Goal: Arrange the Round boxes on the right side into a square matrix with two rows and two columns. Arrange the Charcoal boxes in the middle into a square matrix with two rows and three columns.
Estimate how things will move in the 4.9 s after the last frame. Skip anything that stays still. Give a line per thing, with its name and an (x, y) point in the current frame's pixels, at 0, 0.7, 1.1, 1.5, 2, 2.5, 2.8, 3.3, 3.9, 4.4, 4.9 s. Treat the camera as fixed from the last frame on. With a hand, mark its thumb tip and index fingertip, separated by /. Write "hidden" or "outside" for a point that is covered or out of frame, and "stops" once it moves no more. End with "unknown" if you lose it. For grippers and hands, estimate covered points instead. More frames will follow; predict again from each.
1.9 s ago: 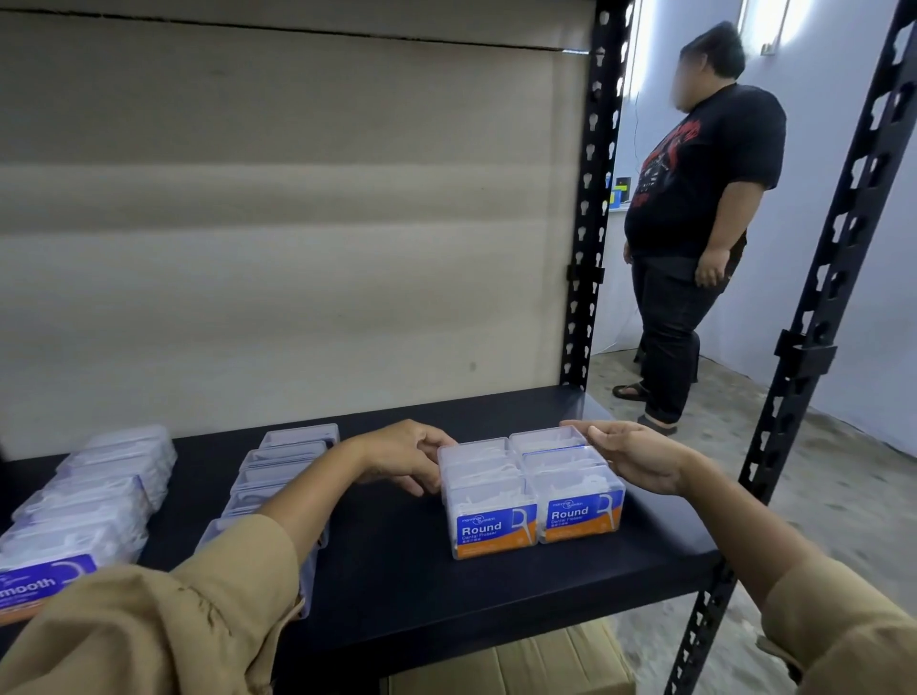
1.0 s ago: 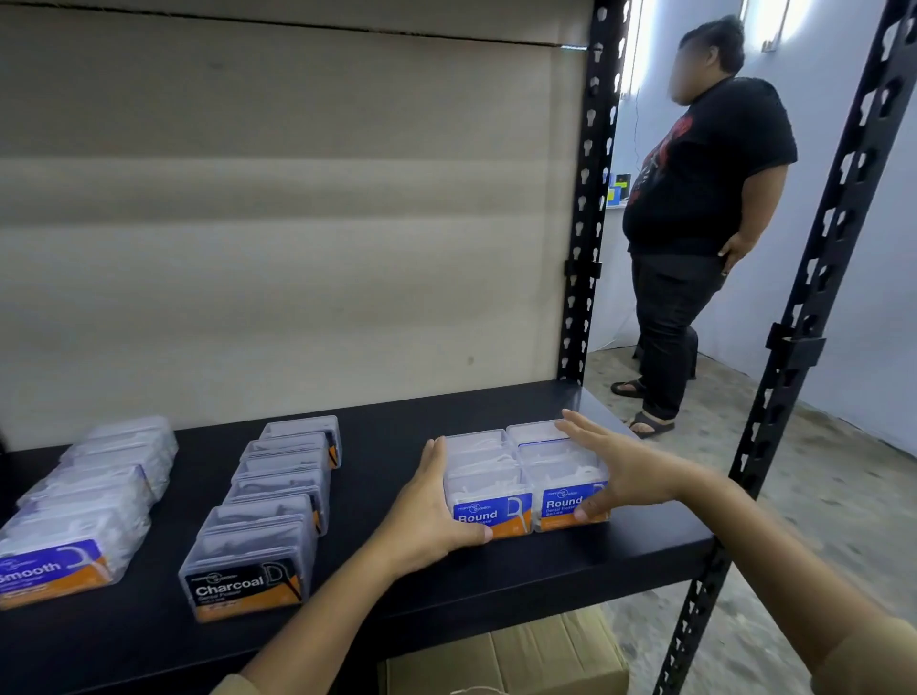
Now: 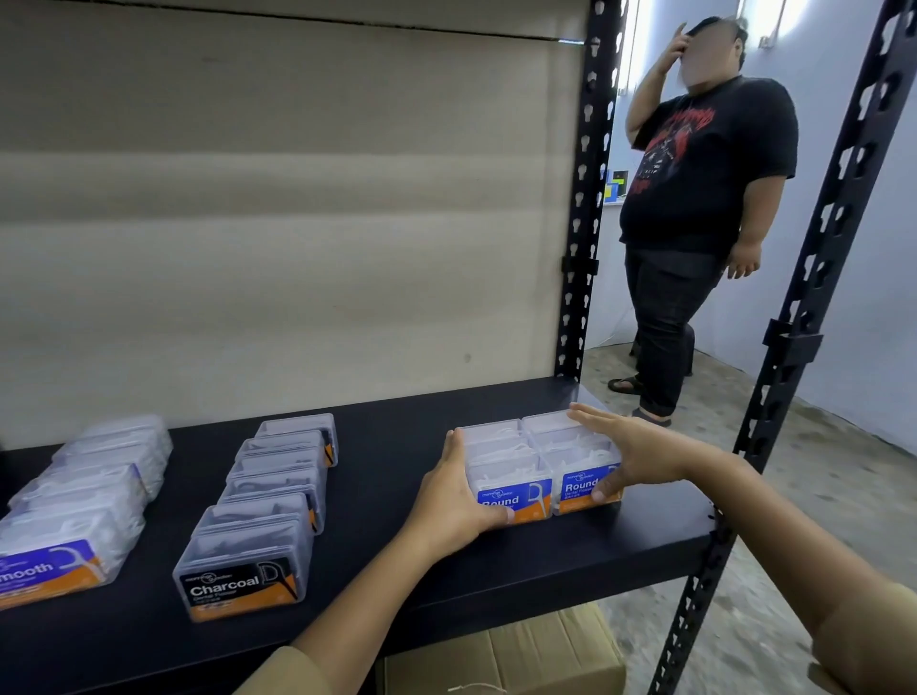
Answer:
black Charcoal floss box: (282, 450) (282, 450) (282, 450) (282, 450) (282, 450) (282, 450) (282, 450) (301, 449) (367, 449) stops
black Charcoal floss box: (299, 433) (299, 433) (299, 433) (299, 433) (299, 433) (299, 433) (299, 433) (301, 426) (271, 444) (287, 441) (288, 443)
left hand: (519, 514)/(485, 435) (538, 501)/(471, 401) (544, 501)/(505, 407) (546, 501)/(508, 408) (410, 451)/(407, 392) (197, 480)/(211, 457) (229, 430)/(247, 415) (268, 417)/(286, 426) (233, 451)/(252, 434) (253, 454)/(271, 433) (255, 456)/(277, 436)
right hand: (587, 496)/(564, 404) (570, 492)/(559, 397) (567, 508)/(545, 399) (566, 510)/(545, 401) (482, 468)/(453, 407) (324, 481)/(308, 457) (329, 441)/(309, 427) (339, 450)/(318, 436) (398, 437)/(383, 419) stops

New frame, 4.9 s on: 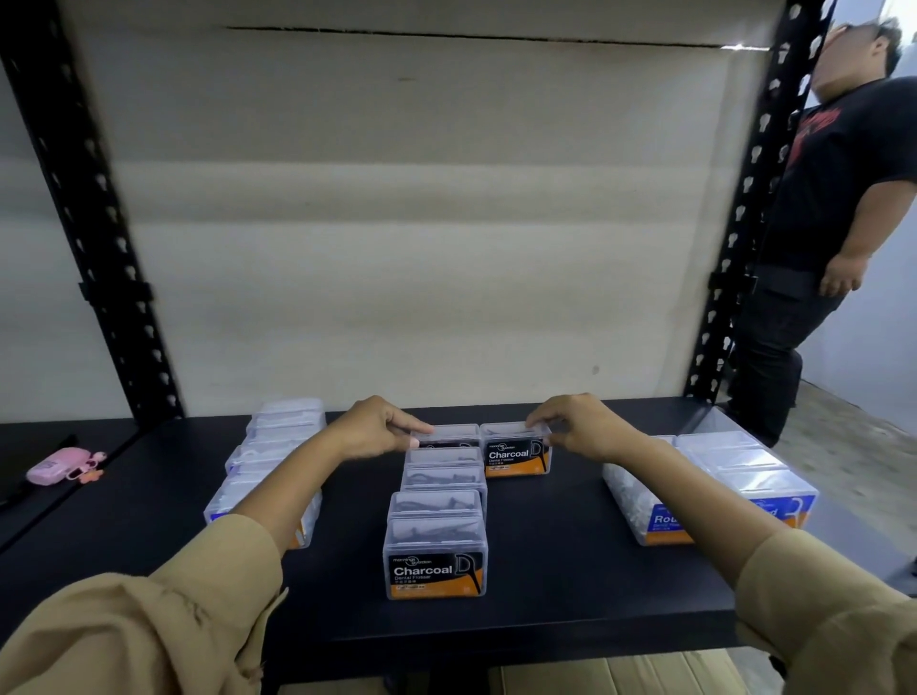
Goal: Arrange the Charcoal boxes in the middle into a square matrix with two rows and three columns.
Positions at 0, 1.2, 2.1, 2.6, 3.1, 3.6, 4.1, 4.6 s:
black Charcoal floss box: (436, 565) (436, 565) (436, 565) (434, 564) (456, 565) (533, 513) (528, 497) (528, 494)
black Charcoal floss box: (436, 510) (436, 510) (436, 510) (431, 513) (438, 507) (446, 506) (448, 499) (450, 495)
black Charcoal floss box: (444, 480) (522, 486) (526, 471) (530, 464) (530, 464) (530, 464) (530, 464) (519, 452)
black Charcoal floss box: (443, 460) (435, 471) (453, 473) (453, 462) (453, 462) (453, 462) (453, 462) (467, 451)
black Charcoal floss box: (516, 450) (517, 435) (517, 435) (517, 435) (517, 435) (517, 435) (517, 435) (504, 433)
black Charcoal floss box: (444, 437) (446, 436) (446, 436) (446, 436) (446, 436) (446, 436) (446, 436) (467, 432)
left hand: (417, 447)/(435, 430) (399, 477)/(415, 453) (416, 458)/(424, 449) (394, 536)/(408, 500) (406, 551)/(411, 504) (413, 514)/(422, 483) (441, 503)/(443, 450) (472, 512)/(459, 415)
right hand: (548, 437)/(526, 423) (551, 484)/(533, 461) (539, 462)/(535, 444) (453, 582)/(456, 517) (469, 565)/(480, 525) (544, 517)/(558, 490) (532, 496)/(539, 438) (513, 515)/(504, 413)

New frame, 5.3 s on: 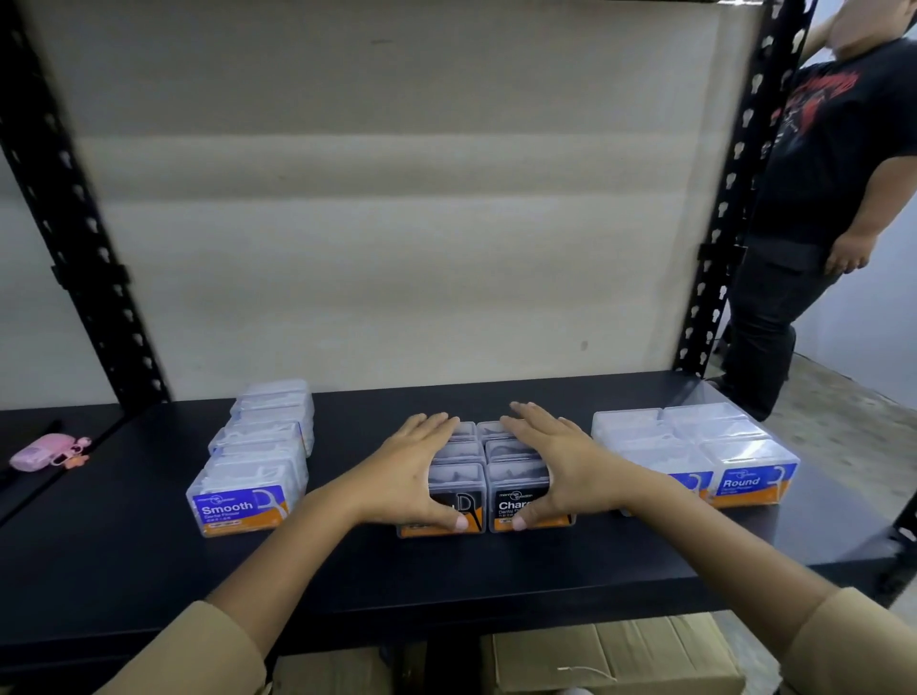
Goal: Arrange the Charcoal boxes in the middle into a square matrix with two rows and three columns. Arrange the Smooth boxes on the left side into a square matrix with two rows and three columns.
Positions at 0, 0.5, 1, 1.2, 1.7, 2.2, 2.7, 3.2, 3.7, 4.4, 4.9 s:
black Charcoal floss box: (499, 433) (516, 433) (518, 431) (518, 431) (502, 433) stops
black Charcoal floss box: (460, 433) (439, 435) (442, 434) (441, 433) (456, 437) stops
left hand: (471, 521)/(460, 404) (443, 536)/(411, 427) (454, 529)/(417, 427) (455, 528)/(418, 427) (460, 519)/(441, 394) (472, 523)/(452, 413) (472, 520)/(453, 413) (465, 518)/(452, 400) (238, 440)/(247, 412) (204, 526)/(217, 459) (186, 519)/(189, 485)
right hand: (506, 522)/(500, 406) (516, 524)/(557, 425) (518, 520)/(534, 437) (517, 521)/(531, 438) (502, 517)/(502, 396) (509, 525)/(496, 413) (509, 525)/(496, 413) (510, 514)/(500, 402) (369, 441)/(358, 410) (285, 452)/(286, 437) (281, 459)/(282, 456)

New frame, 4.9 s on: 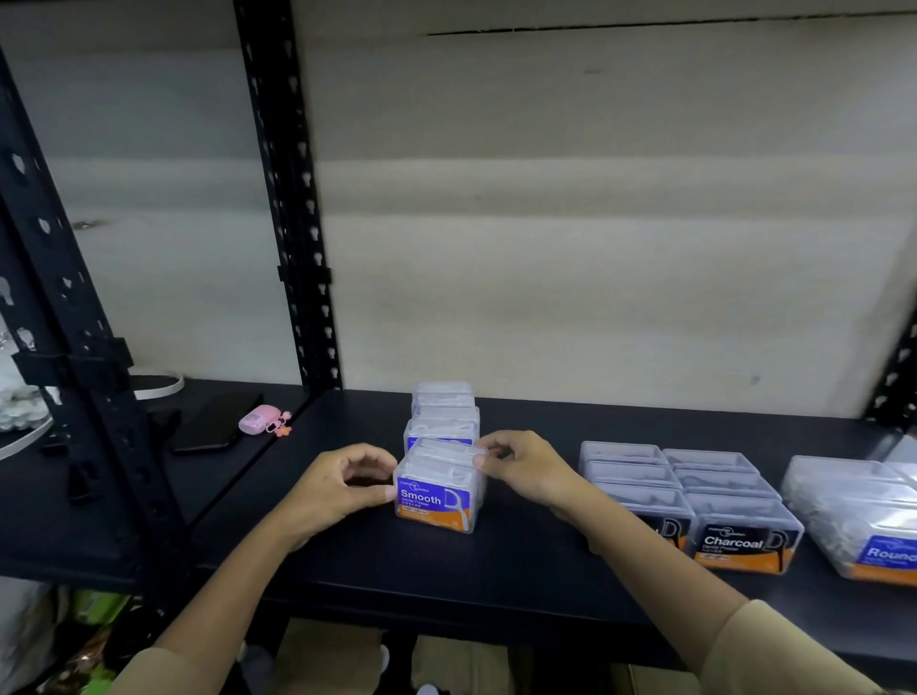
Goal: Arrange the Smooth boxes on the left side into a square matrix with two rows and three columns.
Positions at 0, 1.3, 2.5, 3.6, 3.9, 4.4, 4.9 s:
purple Smooth floss box: (436, 497) (415, 494) stops
purple Smooth floss box: (449, 460) (500, 496) stops
purple Smooth floss box: (441, 434) (441, 434) (440, 445) (419, 451) stops
purple Smooth floss box: (446, 417) (446, 417) (449, 418) (496, 455) stops
purple Smooth floss box: (443, 403) (443, 403) (443, 403) (443, 403) (443, 403) (443, 403) (460, 421)
left hand: (401, 497)/(400, 466) (398, 497)/(396, 458) (415, 443)/(418, 417) (386, 457)/(403, 430) (391, 448)/(409, 434) (411, 383)/(421, 368) (415, 400)/(432, 390)
right hand: (474, 455)/(470, 453) (526, 470)/(519, 469) (474, 429)/(468, 409) (530, 461)/(520, 444) (519, 445)/(503, 440) (466, 403)/(460, 377) (477, 412)/(474, 390)

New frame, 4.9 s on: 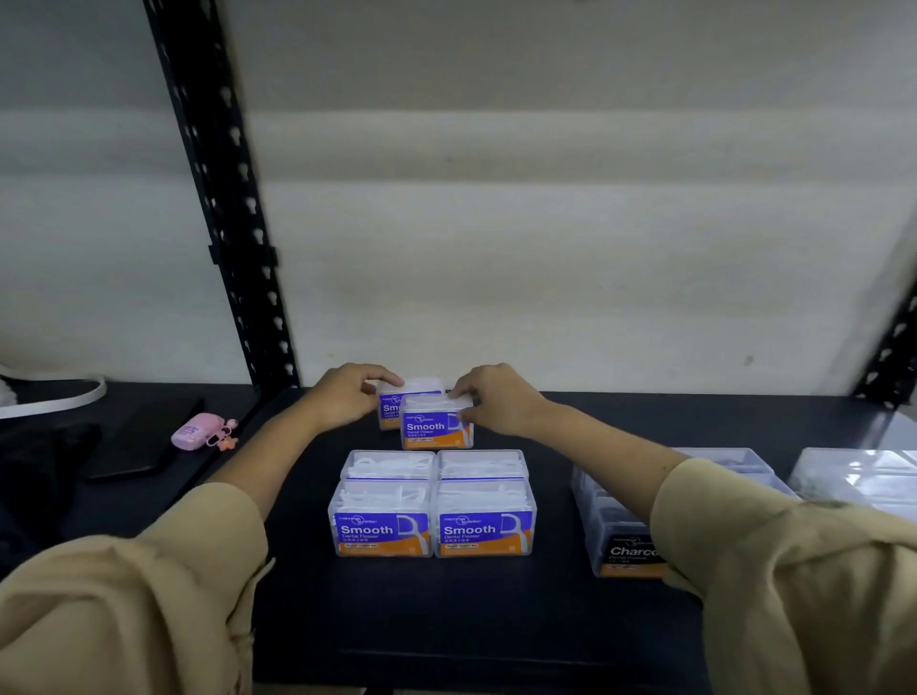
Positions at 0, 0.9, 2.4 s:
purple Smooth floss box: (390, 469) (390, 469) (411, 481)
purple Smooth floss box: (481, 469) (481, 469) (465, 482)
purple Smooth floss box: (437, 424) (468, 448) (458, 487)
purple Smooth floss box: (407, 398) (389, 439) (422, 461)
left hand: (384, 401)/(404, 388) (355, 441)/(379, 426) (418, 565)/(434, 443)
right hand: (457, 412)/(452, 387) (498, 441)/(484, 419) (453, 561)/(454, 437)

